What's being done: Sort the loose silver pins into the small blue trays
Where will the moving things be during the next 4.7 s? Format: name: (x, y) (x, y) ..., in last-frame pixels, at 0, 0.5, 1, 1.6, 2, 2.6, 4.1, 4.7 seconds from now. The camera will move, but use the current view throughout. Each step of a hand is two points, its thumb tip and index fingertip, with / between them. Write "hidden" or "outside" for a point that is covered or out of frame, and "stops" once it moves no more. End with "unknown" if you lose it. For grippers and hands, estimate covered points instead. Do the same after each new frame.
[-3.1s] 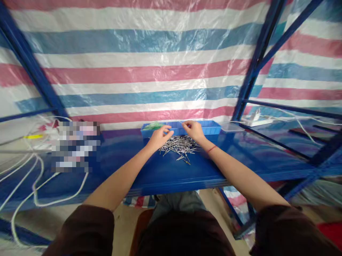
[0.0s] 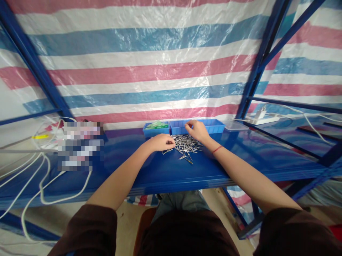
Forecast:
silver pin: hidden hidden hidden hidden hidden hidden (177, 131) (178, 124)
left hand: (174, 146)/(174, 148) (172, 147)/(173, 150) (173, 135)/(174, 137) (178, 135)/(177, 135) (176, 132)/(174, 132) (175, 143)/(178, 144) (178, 133)/(179, 134) (175, 130)/(174, 125)
right hand: (186, 125)/(185, 127) (184, 129)/(182, 130) (182, 135)/(177, 134) (177, 131)/(176, 133) (180, 132)/(177, 132) (189, 122)/(190, 127) (177, 129)/(176, 131) (181, 125)/(179, 126)

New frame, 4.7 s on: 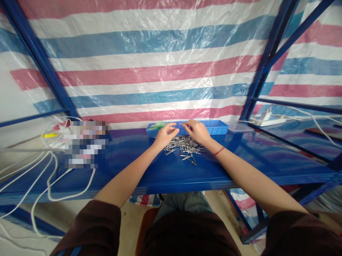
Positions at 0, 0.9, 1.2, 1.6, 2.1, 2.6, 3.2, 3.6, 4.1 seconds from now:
left hand: (178, 131)/(177, 126) (181, 147)/(181, 148) (182, 148)/(182, 148) (179, 137)/(179, 139) (181, 135)/(182, 135) (177, 131)/(176, 130) (177, 141)/(179, 140) (178, 144)/(178, 145) (179, 145)/(177, 147)
right hand: (184, 126)/(182, 126) (185, 130)/(183, 129) (183, 132)/(181, 132) (185, 134)/(180, 134) (181, 131)/(179, 131) (182, 130)/(179, 130) (194, 123)/(195, 127) (189, 130)/(188, 131) (187, 132)/(185, 133)

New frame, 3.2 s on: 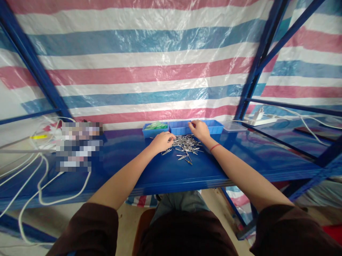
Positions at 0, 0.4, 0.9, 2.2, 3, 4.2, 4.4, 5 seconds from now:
silver pin: hidden hidden hidden hidden hidden (175, 134) (175, 131) (175, 127)
left hand: (172, 141)/(175, 140) (174, 144)/(174, 145) (175, 145)/(173, 147) (175, 134)/(173, 132) (176, 144)/(180, 145) (174, 135)/(176, 129) (176, 133)/(175, 130) (173, 129)/(174, 129)
right hand: (190, 123)/(190, 127) (185, 129)/(183, 131) (183, 132)/(180, 133) (178, 132)/(177, 132) (190, 122)/(191, 128) (178, 136)/(176, 139) (175, 133)/(175, 136) (176, 131)/(176, 128)

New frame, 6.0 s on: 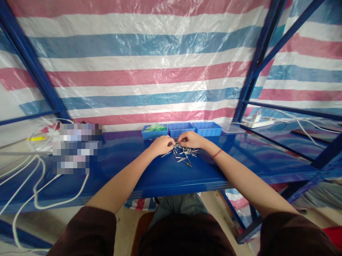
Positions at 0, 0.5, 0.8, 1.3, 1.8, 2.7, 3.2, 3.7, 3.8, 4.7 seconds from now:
left hand: (172, 145)/(174, 145) (172, 145)/(173, 145) (172, 145)/(173, 144) (175, 136)/(175, 136) (173, 133)/(174, 131) (168, 140)/(173, 142) (169, 146)/(171, 147) (170, 146)/(171, 148) (170, 146)/(171, 148) (174, 139)/(174, 140)
right hand: (182, 143)/(179, 145) (180, 146)/(176, 147) (179, 145)/(178, 148) (177, 137)/(177, 137) (176, 134)/(177, 133) (187, 127)/(185, 127) (175, 146)/(173, 148) (175, 147)/(173, 148) (175, 147)/(173, 148) (174, 138)/(174, 138)

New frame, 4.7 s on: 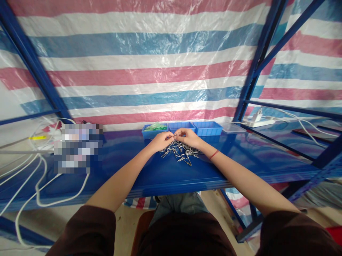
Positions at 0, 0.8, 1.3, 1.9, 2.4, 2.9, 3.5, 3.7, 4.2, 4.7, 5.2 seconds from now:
silver pin: (174, 137) (173, 133) (176, 127) hidden hidden hidden hidden hidden hidden hidden hidden
silver pin: hidden hidden hidden hidden (176, 138) (175, 132) (174, 130) (174, 131) hidden hidden hidden
left hand: (174, 139)/(174, 139) (172, 135)/(171, 134) (172, 134)/(172, 130) (171, 146)/(173, 147) (175, 141)/(174, 141) (174, 132)/(174, 131) (172, 131)/(173, 131) (172, 132)/(174, 132) (172, 146)/(173, 147) (173, 139)/(173, 142) (173, 134)/(175, 137)
right hand: (175, 138)/(174, 137) (176, 134)/(173, 134) (179, 129)/(177, 128) (180, 142)/(178, 144) (177, 139)/(176, 141) (176, 132)/(175, 136) (175, 133)/(176, 130) (175, 132)/(175, 131) (183, 129)/(181, 128) (182, 137)/(178, 137) (175, 133)/(175, 134)

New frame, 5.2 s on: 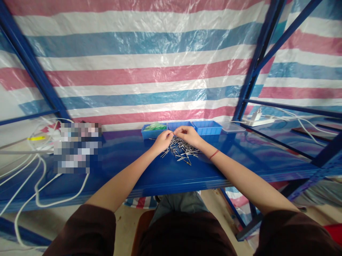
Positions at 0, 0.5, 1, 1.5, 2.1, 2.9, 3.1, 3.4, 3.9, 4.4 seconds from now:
silver pin: (174, 134) (174, 131) (182, 123) hidden hidden hidden hidden hidden hidden hidden
silver pin: hidden hidden hidden hidden (175, 133) (174, 133) (182, 123) hidden hidden hidden
left hand: (173, 133)/(175, 137) (175, 133)/(174, 134) (173, 135)/(173, 134) (173, 145)/(172, 147) (176, 135)/(176, 136) (174, 134)/(173, 132) (175, 138)/(175, 134) (174, 147)/(174, 148) (172, 138)/(173, 139) (173, 132)/(172, 132)
right hand: (174, 133)/(175, 134) (177, 132)/(173, 132) (183, 124)/(182, 127) (181, 132)/(178, 133) (175, 131)/(175, 133) (177, 133)/(175, 136) (183, 124)/(182, 127) (183, 125)/(184, 126) (174, 138)/(176, 143) (173, 132)/(175, 136)

